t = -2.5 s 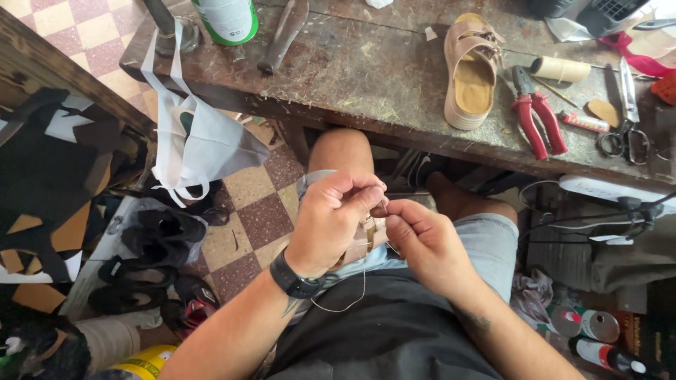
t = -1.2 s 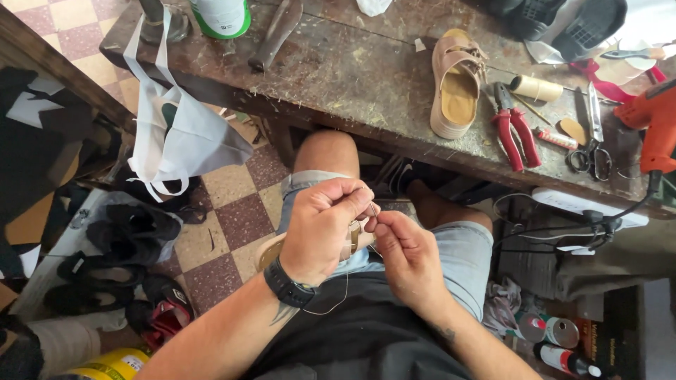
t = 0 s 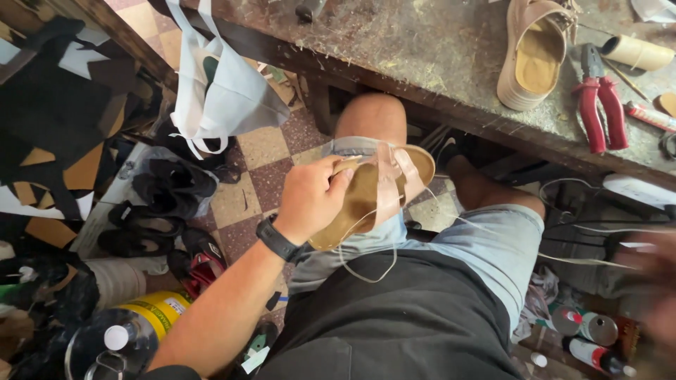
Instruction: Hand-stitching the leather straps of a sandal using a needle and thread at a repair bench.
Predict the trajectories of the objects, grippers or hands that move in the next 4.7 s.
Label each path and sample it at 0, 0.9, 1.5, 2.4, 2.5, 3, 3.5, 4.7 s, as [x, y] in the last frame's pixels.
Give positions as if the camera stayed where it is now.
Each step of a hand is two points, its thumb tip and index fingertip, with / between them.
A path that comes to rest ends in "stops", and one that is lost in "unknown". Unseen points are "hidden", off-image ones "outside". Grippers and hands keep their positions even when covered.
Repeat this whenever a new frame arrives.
pink buckled sandal: [372, 195] [378, 188] [381, 192] [375, 172] [375, 174] [376, 173] [379, 173] [384, 171]
needle with white thread: [591, 251] [389, 187] [406, 196] [388, 166] [381, 172] [373, 176] [374, 177] hidden
left hand: [348, 170]/[349, 166] [355, 193]/[365, 153] [371, 212]/[359, 142] [355, 175]/[358, 124] [353, 175]/[353, 124] [355, 174]/[352, 147] [355, 177]/[353, 152] [366, 188]/[369, 191]
right hand: [645, 257]/[633, 246] [403, 205]/[400, 203] [418, 197]/[412, 200] [399, 180]/[391, 174] [391, 185]/[384, 180] [385, 178]/[378, 177] [384, 178]/[379, 178] [390, 191]/[383, 190]

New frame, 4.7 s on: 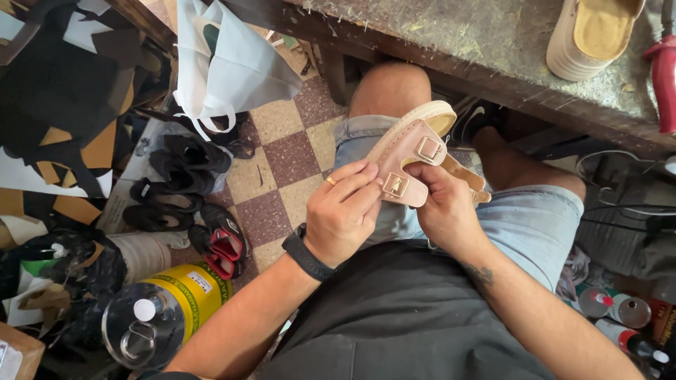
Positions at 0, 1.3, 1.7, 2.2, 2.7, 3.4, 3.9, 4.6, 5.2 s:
pink buckled sandal: [401, 158] [399, 153] [396, 155] [398, 156] [396, 155] [410, 155] [412, 165] stops
left hand: [380, 179]/[383, 183] [370, 163]/[371, 150] [363, 145]/[359, 152] [370, 150]/[364, 153] [369, 150]/[362, 155] [381, 170]/[384, 161] [394, 176]/[395, 170] [397, 177]/[398, 172] [389, 180]/[393, 166]
right hand: [407, 178]/[399, 178] [402, 170]/[390, 173] [401, 167]/[393, 162] [402, 167]/[393, 161] [403, 168]/[393, 162] [415, 177]/[403, 169] [416, 180]/[404, 175] [413, 180]/[404, 181] [419, 194]/[411, 178]

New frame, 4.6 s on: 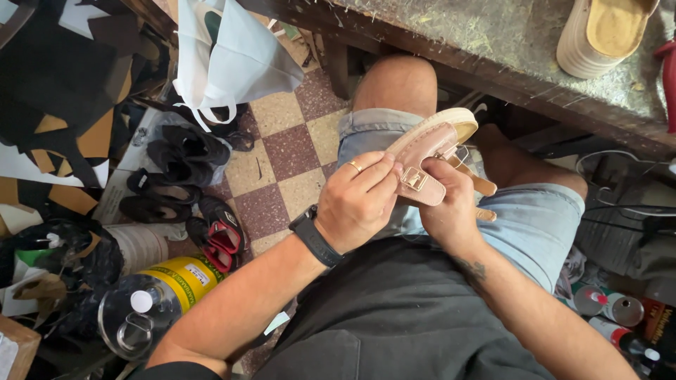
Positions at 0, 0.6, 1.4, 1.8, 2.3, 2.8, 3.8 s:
pink buckled sandal: [419, 161] [420, 164] [420, 161] [415, 159] [420, 160] [419, 157] [418, 192]
needle with white thread: hidden hidden hidden hidden [394, 149] [390, 147] [416, 131]
left hand: [403, 172]/[404, 167] [395, 175]/[399, 161] [400, 177]/[401, 171] [394, 175]/[395, 165] [405, 176]/[405, 170] [396, 173]/[400, 161] [388, 171]/[400, 158]
right hand: [418, 176]/[409, 177] [423, 190]/[416, 174] [420, 184]/[416, 182] [431, 188]/[417, 184] [416, 186]/[417, 187] [425, 177]/[422, 170] [433, 138]/[426, 126]

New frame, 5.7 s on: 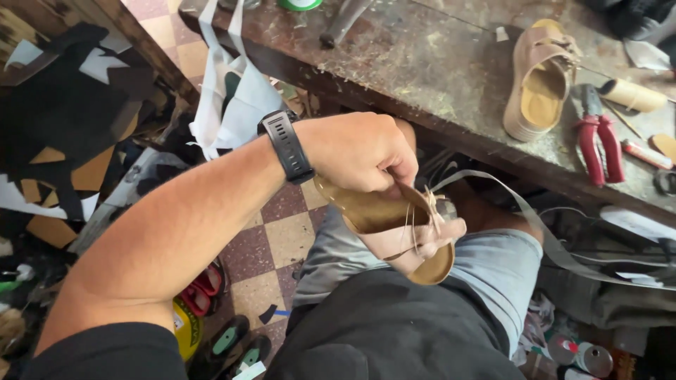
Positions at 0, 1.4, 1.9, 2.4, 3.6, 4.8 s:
pink buckled sandal: [391, 222] [359, 216] [366, 221] [368, 219] [365, 210] [400, 231]
needle with white thread: hidden [412, 225] [398, 215] [412, 198] hidden [494, 238]
left hand: [395, 189]/[411, 197] [369, 272]/[372, 239] [388, 279]/[371, 283] [366, 233]/[353, 216] [356, 206]/[355, 159] [388, 211]/[344, 125]

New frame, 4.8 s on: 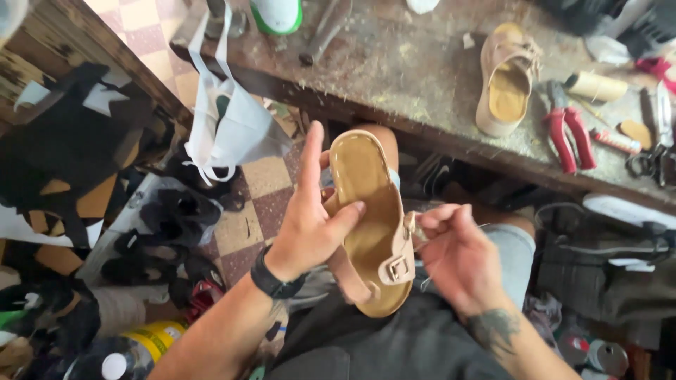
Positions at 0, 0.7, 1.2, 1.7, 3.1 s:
pink buckled sandal: [372, 222] [367, 234] [358, 204] [365, 202] [369, 202]
needle with white thread: [465, 225] [421, 276] [394, 238] [528, 227] [390, 211]
left hand: [361, 205]/[312, 129] [356, 218]/[354, 184] [360, 219]/[356, 203] [351, 222]/[362, 212] [371, 220]/[368, 219]
right hand: [464, 206]/[444, 222] [420, 225]/[397, 230] [400, 227]/[384, 228] [543, 202]/[536, 201] [408, 213]/[400, 212]

